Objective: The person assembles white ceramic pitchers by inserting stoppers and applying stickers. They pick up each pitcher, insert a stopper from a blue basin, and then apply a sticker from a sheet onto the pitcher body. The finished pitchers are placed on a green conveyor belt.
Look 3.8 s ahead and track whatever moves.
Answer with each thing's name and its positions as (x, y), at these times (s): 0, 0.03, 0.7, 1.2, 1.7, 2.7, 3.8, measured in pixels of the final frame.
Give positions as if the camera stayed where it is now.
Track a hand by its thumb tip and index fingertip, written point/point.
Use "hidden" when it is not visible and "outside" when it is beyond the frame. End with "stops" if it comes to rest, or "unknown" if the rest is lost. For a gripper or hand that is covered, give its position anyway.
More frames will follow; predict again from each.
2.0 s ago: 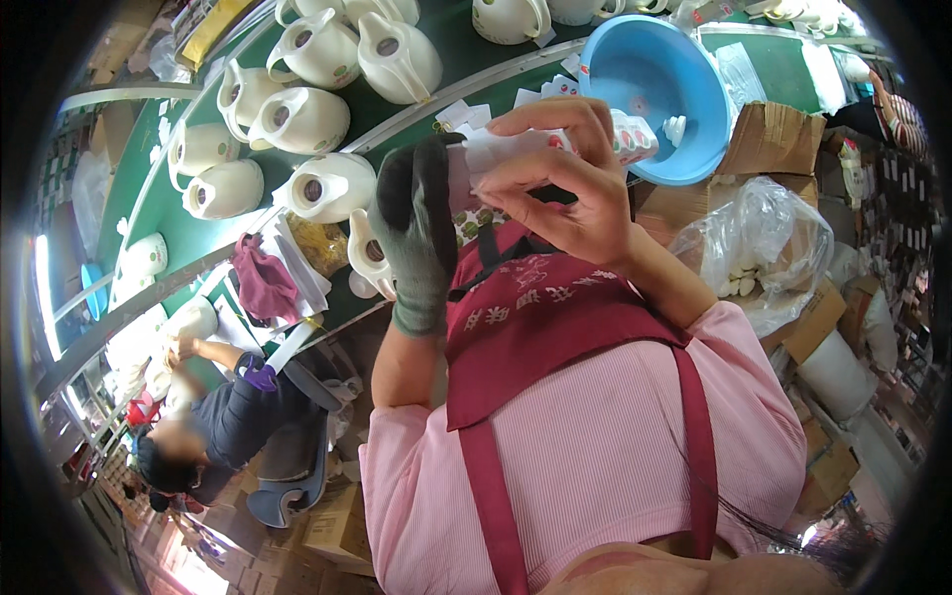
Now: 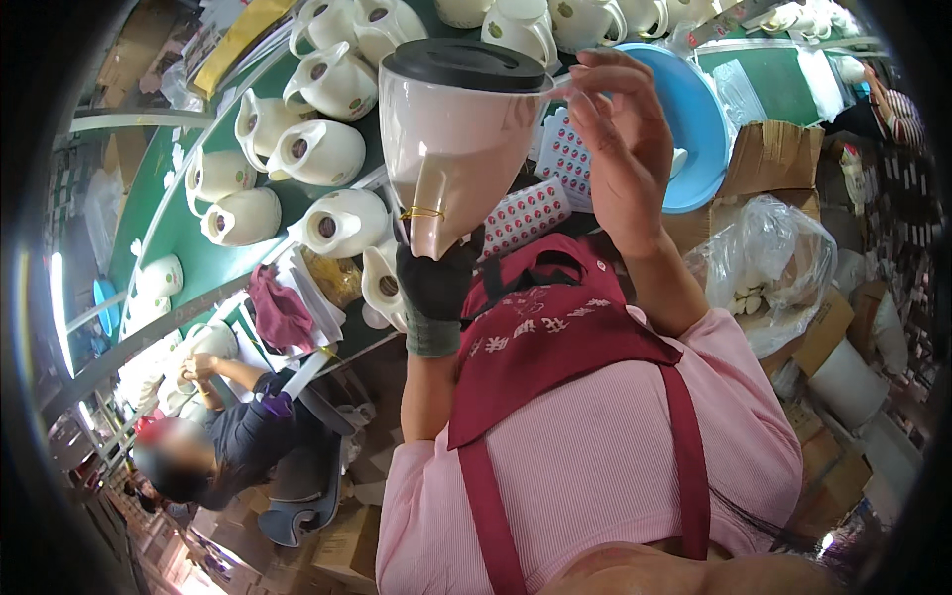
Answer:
white pitcher with tag: (455, 141) (456, 144) (449, 147) (454, 144) (435, 134) (449, 103) (449, 116)
white threaded stopper: (618, 154) (618, 154) (618, 154) (618, 154) (618, 154) (502, 157) (428, 106)
small red round sticker: (562, 88) (554, 93) (472, 125) (463, 124) (481, 128) hidden hidden
left hand: (450, 231)/(434, 202) (454, 232)/(434, 203) (471, 233)/(436, 217) (465, 240)/(418, 209) (390, 200)/(369, 189) (518, 191)/(479, 126) (446, 122)/(404, 91)
right hand: (564, 114)/(570, 70) (554, 120)/(557, 85) (485, 127)/(485, 114) (473, 126)/(480, 114) (491, 104)/(507, 81) (513, 170)/(500, 142) (431, 166)/(437, 157)

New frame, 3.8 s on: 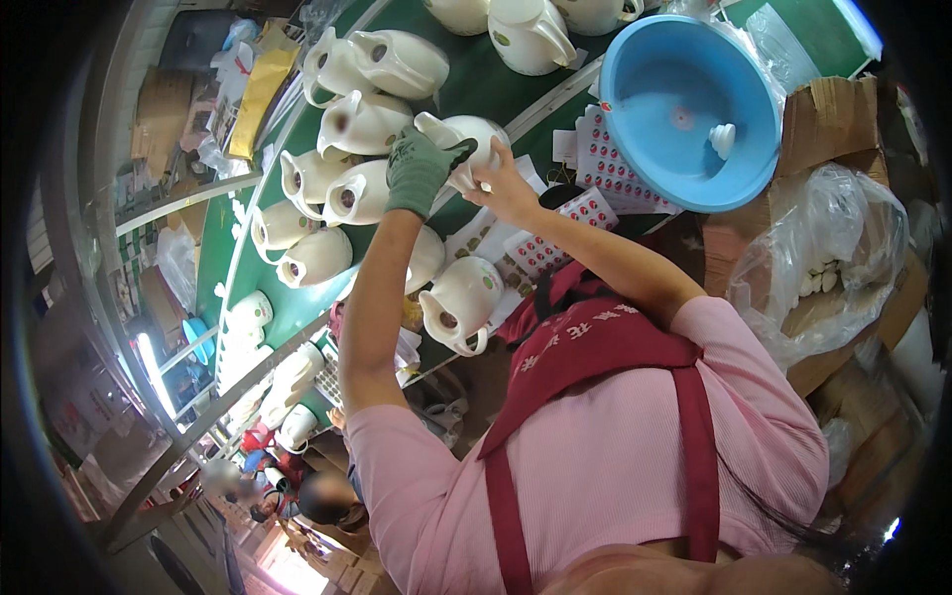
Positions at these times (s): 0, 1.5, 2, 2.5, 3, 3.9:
white pitcher with tag: (470, 149) (473, 162) (477, 76) (489, 70) stops
white threaded stopper: (446, 146) (463, 151) (454, 72) (467, 55) stops
white lidded pitcher: (458, 12) (458, 12) (458, 12) outside stops
left hand: (470, 154)/(423, 128) (436, 180)/(458, 156) outside outside outside outside
right hand: (468, 197)/(473, 186) (499, 184)/(480, 146) (485, 119)/(496, 107) (477, 3)/outside (461, 10)/(476, 3) (470, 4)/(478, 1)

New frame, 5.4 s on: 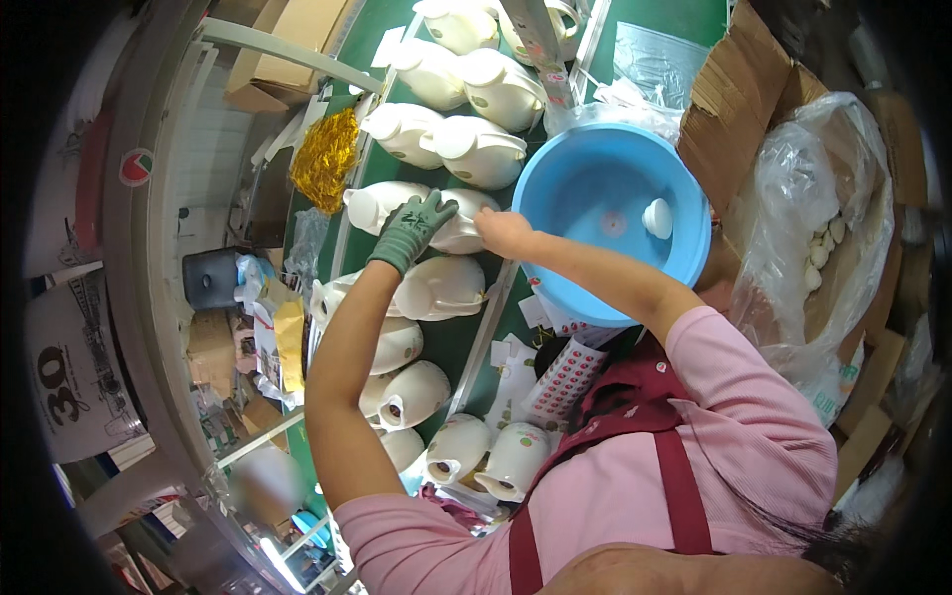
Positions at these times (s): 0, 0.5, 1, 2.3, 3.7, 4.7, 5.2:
sheet of red round stickers: (564, 382) (564, 382) (564, 382) (564, 382) (564, 382) (568, 387) (551, 409)
white pitcher with tag: (442, 287) (442, 287) (442, 287) (406, 271) (416, 272) stops
white threaded stopper: (415, 295) (415, 295) (415, 295) (385, 276) stops
white open-top pitcher: (393, 345) (393, 345) (389, 346) (432, 358) (405, 382) stops
left hand: (423, 237)/(449, 199) (436, 236)/(452, 202) (392, 324)/(365, 296) (453, 378)/(431, 357) (337, 308)/(305, 303) (559, 423)/(524, 413) (537, 436)/(525, 423)
right hand: (486, 234)/(484, 230) (490, 235)/(488, 222) (466, 286)/(460, 259) (441, 278)/(443, 260) (576, 314)/(572, 304) (588, 356)/(571, 343) (572, 403)/(543, 385)

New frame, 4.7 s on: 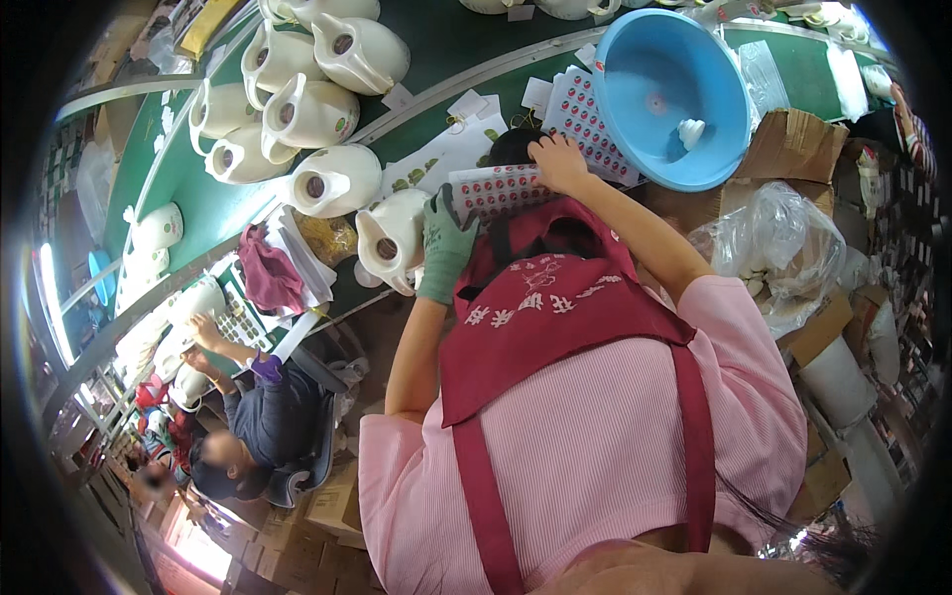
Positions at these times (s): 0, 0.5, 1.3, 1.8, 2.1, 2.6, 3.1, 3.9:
sheet of red round stickers: (503, 190) (539, 174) (515, 131) (548, 186) (543, 187) (518, 145) (503, 140) (533, 195)
left hand: (477, 217)/(445, 183) (493, 196)/(489, 171) (481, 147)/(367, 63) (481, 234)/(477, 206) (506, 237)/(482, 193) (444, 147)/(383, 97) (440, 179)/(407, 154) (470, 164)/(464, 145)
right hand: (538, 179)/(533, 154) (577, 177)/(573, 134) (585, 154)/(579, 119) (620, 165)/(633, 157) (624, 160)/(629, 152) (585, 147)/(599, 108) (581, 156)/(598, 81) (512, 153)/(507, 143)

